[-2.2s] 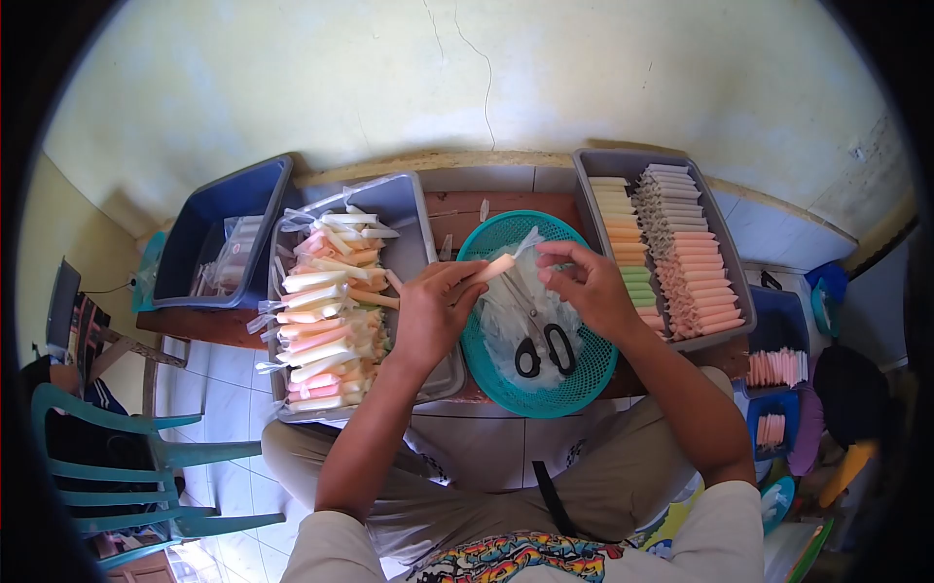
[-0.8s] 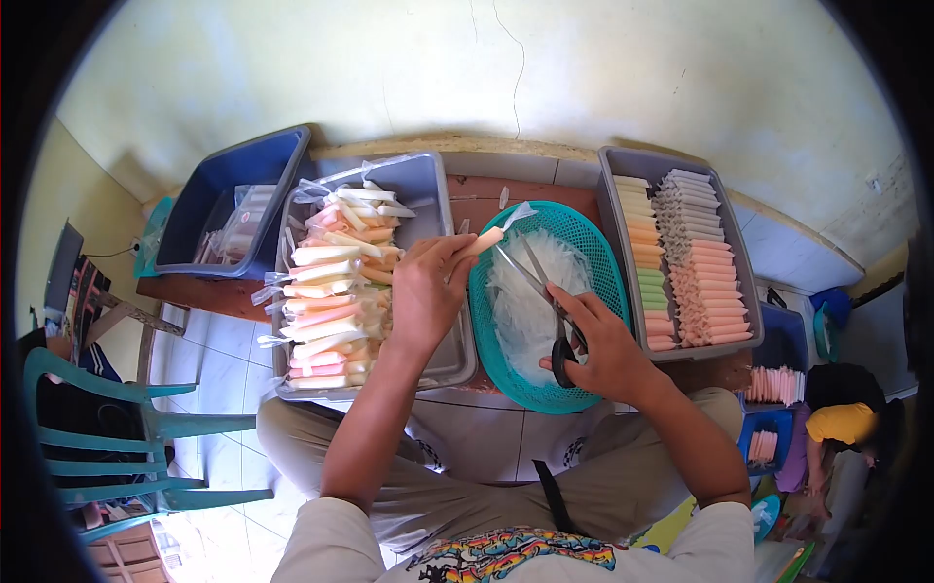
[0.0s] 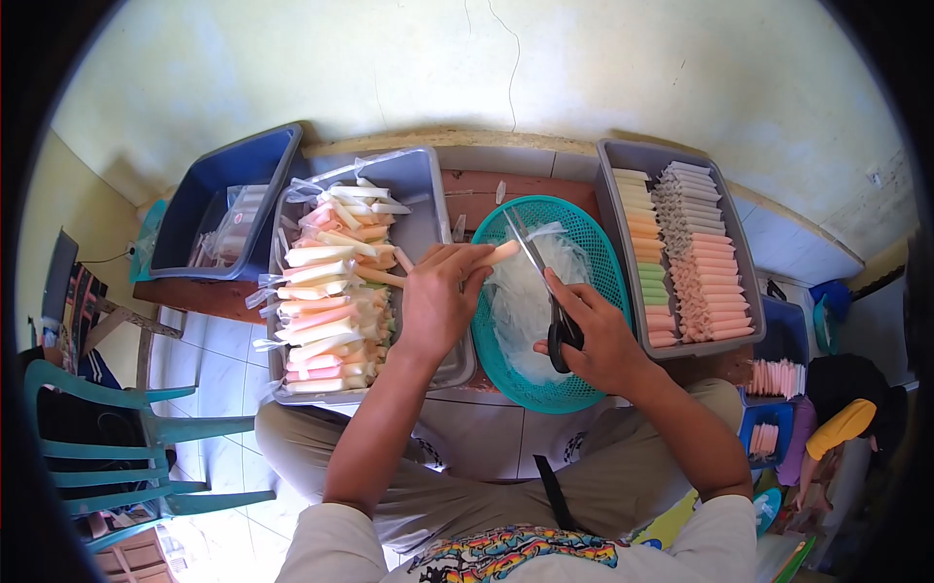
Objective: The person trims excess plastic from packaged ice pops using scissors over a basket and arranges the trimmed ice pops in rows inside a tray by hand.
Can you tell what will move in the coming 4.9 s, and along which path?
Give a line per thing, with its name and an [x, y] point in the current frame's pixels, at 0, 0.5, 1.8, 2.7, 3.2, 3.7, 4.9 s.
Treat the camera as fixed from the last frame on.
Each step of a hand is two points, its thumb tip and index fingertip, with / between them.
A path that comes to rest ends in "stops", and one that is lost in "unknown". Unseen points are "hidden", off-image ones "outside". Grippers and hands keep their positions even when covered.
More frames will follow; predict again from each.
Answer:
black-handled scissors: [549, 294] [551, 298] [548, 294] [535, 297] [546, 314] stops
orange ice pop: [495, 255] [494, 258] [494, 252] [504, 253] [580, 267] [665, 229] [643, 229]
left hand: [486, 269]/[487, 247] [483, 271]/[486, 252] [485, 269]/[485, 247] [497, 276]/[499, 222] [578, 274]/[569, 229] [648, 228]/[640, 209] [626, 241]/[622, 236]
right hand: [540, 350]/[548, 270] [536, 355]/[547, 276] [537, 343]/[550, 276] [546, 345]/[545, 289] [592, 306]/[594, 278] [687, 244]/[684, 234] [661, 230]/[654, 230]

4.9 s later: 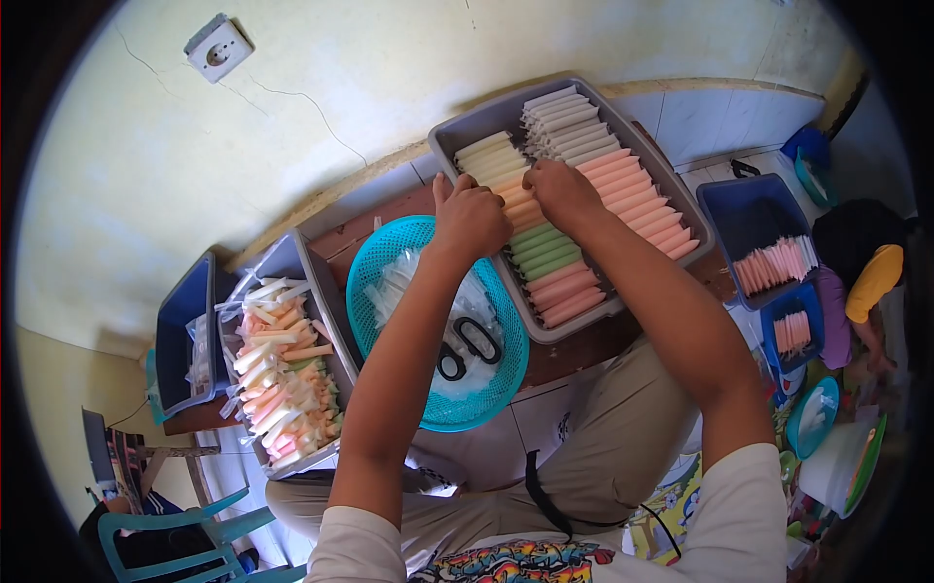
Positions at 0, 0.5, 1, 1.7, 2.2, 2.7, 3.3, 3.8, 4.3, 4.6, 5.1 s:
left hand: [495, 219]/[496, 213] [496, 220]/[495, 215] [494, 221]/[492, 218] [494, 216]/[490, 185] [434, 279]/[428, 254] [390, 333]/[386, 315] [368, 333]/[363, 318] [463, 195]/[465, 183] [480, 175]/[483, 178] stops
right hand: [534, 184]/[532, 186] [541, 186]/[538, 191] [540, 187]/[537, 191] [540, 188]/[537, 171] [476, 247]/[467, 220] [423, 327]/[410, 296] [402, 328]/[386, 298] [515, 165]/[512, 145] [531, 168]/[527, 165] stops

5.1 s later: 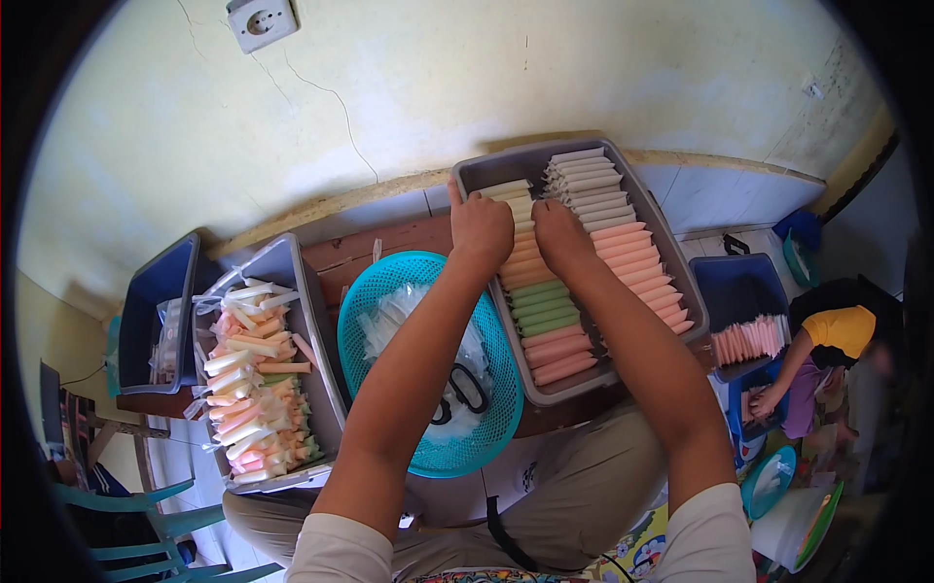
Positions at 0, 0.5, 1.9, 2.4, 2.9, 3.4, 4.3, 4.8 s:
pale yellow ice pop: hidden hidden [525, 224] [525, 224] [525, 224] [524, 224] [518, 207] [522, 195]
left hand: [494, 224]/[492, 229] [494, 221]/[496, 221] [499, 225]/[498, 234] [499, 222]/[497, 231] [499, 222]/[497, 231] [497, 222]/[496, 232] [503, 222]/[501, 216] [501, 217]/[500, 195]
right hand: [540, 222]/[539, 217] [537, 208]/[532, 205] [544, 234]/[553, 218] [532, 234]/[545, 222] [528, 229]/[543, 222] [536, 221]/[539, 215] [521, 213]/[521, 198] [532, 195]/[534, 182]

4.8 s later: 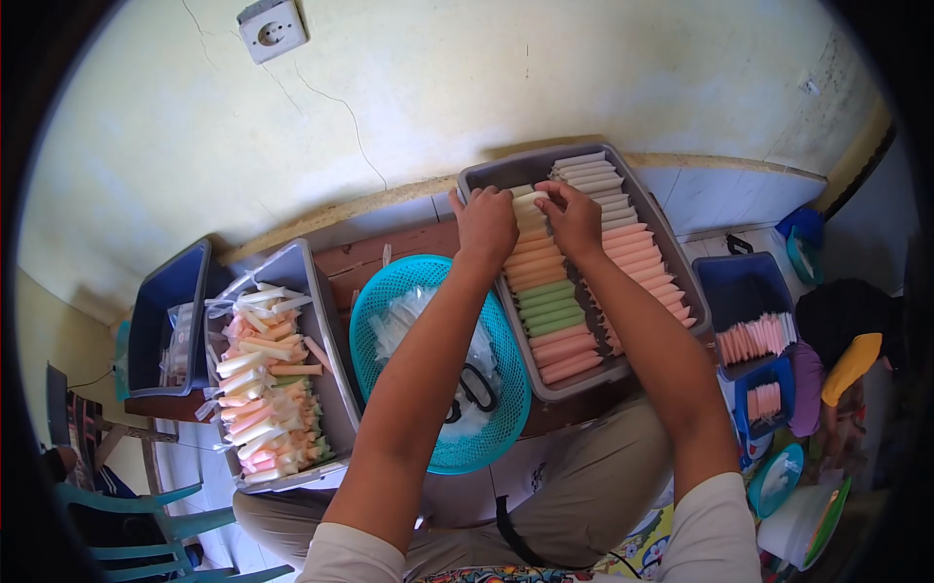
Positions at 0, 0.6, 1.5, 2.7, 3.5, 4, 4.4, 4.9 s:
left hand: [507, 221]/[506, 200] [503, 217]/[507, 211] [496, 201]/[502, 206] [512, 256]/[507, 245] stops
right hand: [536, 199]/[538, 186] [530, 203]/[532, 188] [543, 212]/[533, 205] [551, 252]/[551, 245] [544, 253]/[543, 243] [545, 245]/[545, 238] [553, 245]/[549, 235] [554, 242]/[552, 234]

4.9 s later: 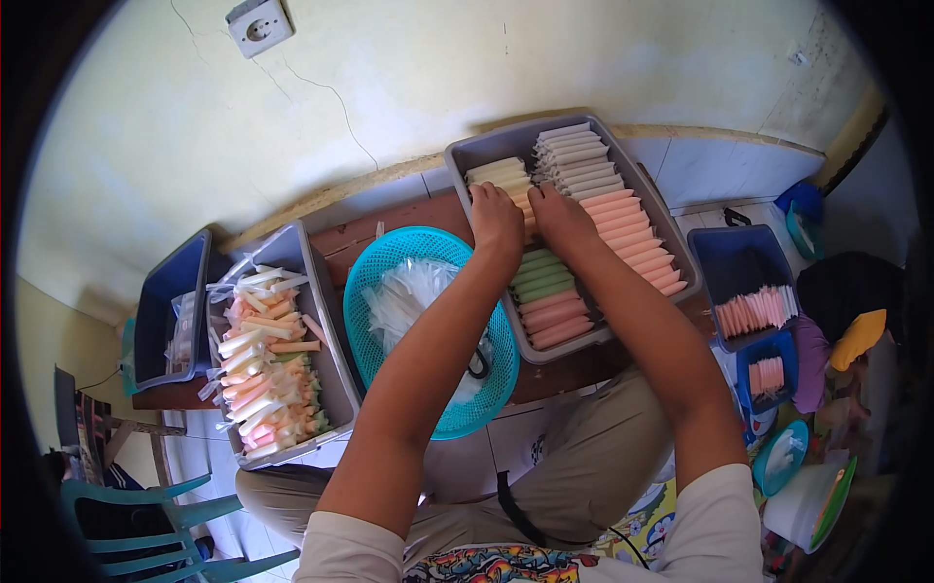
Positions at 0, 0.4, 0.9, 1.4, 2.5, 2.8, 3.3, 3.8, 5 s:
left hand: [504, 224]/[496, 212] [503, 221]/[496, 213] [504, 221]/[497, 211] [503, 223]/[501, 221] [524, 311]/[513, 281] [525, 299]/[519, 279] [519, 284]/[518, 274] [521, 280]/[521, 274] [523, 274]/[524, 278]
right hand: [541, 211]/[539, 203] [555, 231]/[547, 209] [561, 284]/[553, 261] [556, 284]/[554, 269] [565, 311]/[551, 294] [559, 292]/[555, 290] [555, 277]/[553, 283] [556, 285]/[553, 283] [558, 273]/[561, 276]

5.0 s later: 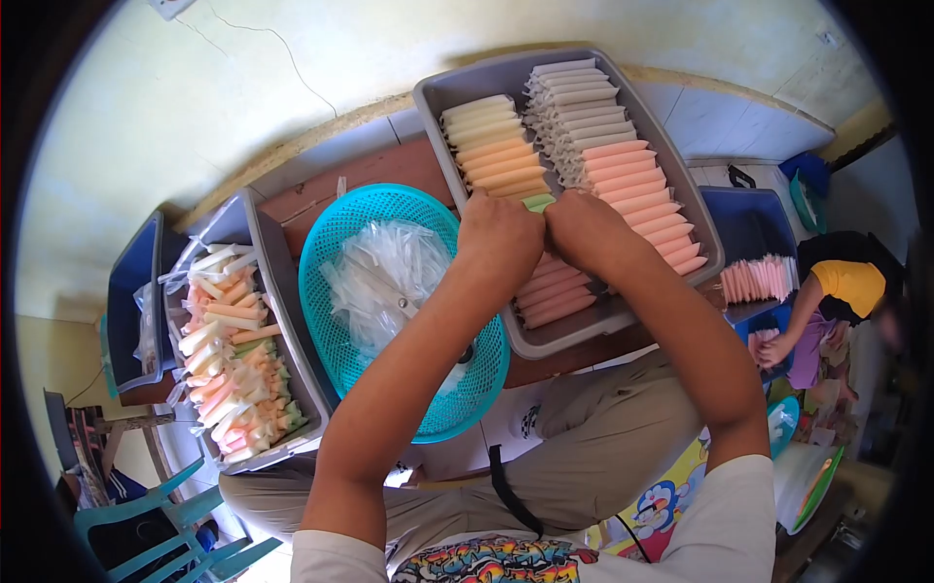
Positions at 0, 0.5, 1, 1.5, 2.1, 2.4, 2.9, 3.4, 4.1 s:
left hand: [514, 239]/[514, 243] [519, 244]/[518, 249] [518, 244]/[517, 246] [521, 243]/[515, 246] [514, 250]/[519, 252] [514, 252]/[520, 254] [515, 245]/[520, 247] [523, 249]/[516, 248] [528, 228]/[541, 225]
right hand: [556, 237]/[559, 240] [558, 233]/[559, 235] [579, 272]/[582, 271] [581, 302]/[593, 292] [587, 288]/[585, 281] [585, 292]/[588, 285] [584, 291]/[584, 275] [586, 274]/[581, 275] [586, 243]/[579, 240]

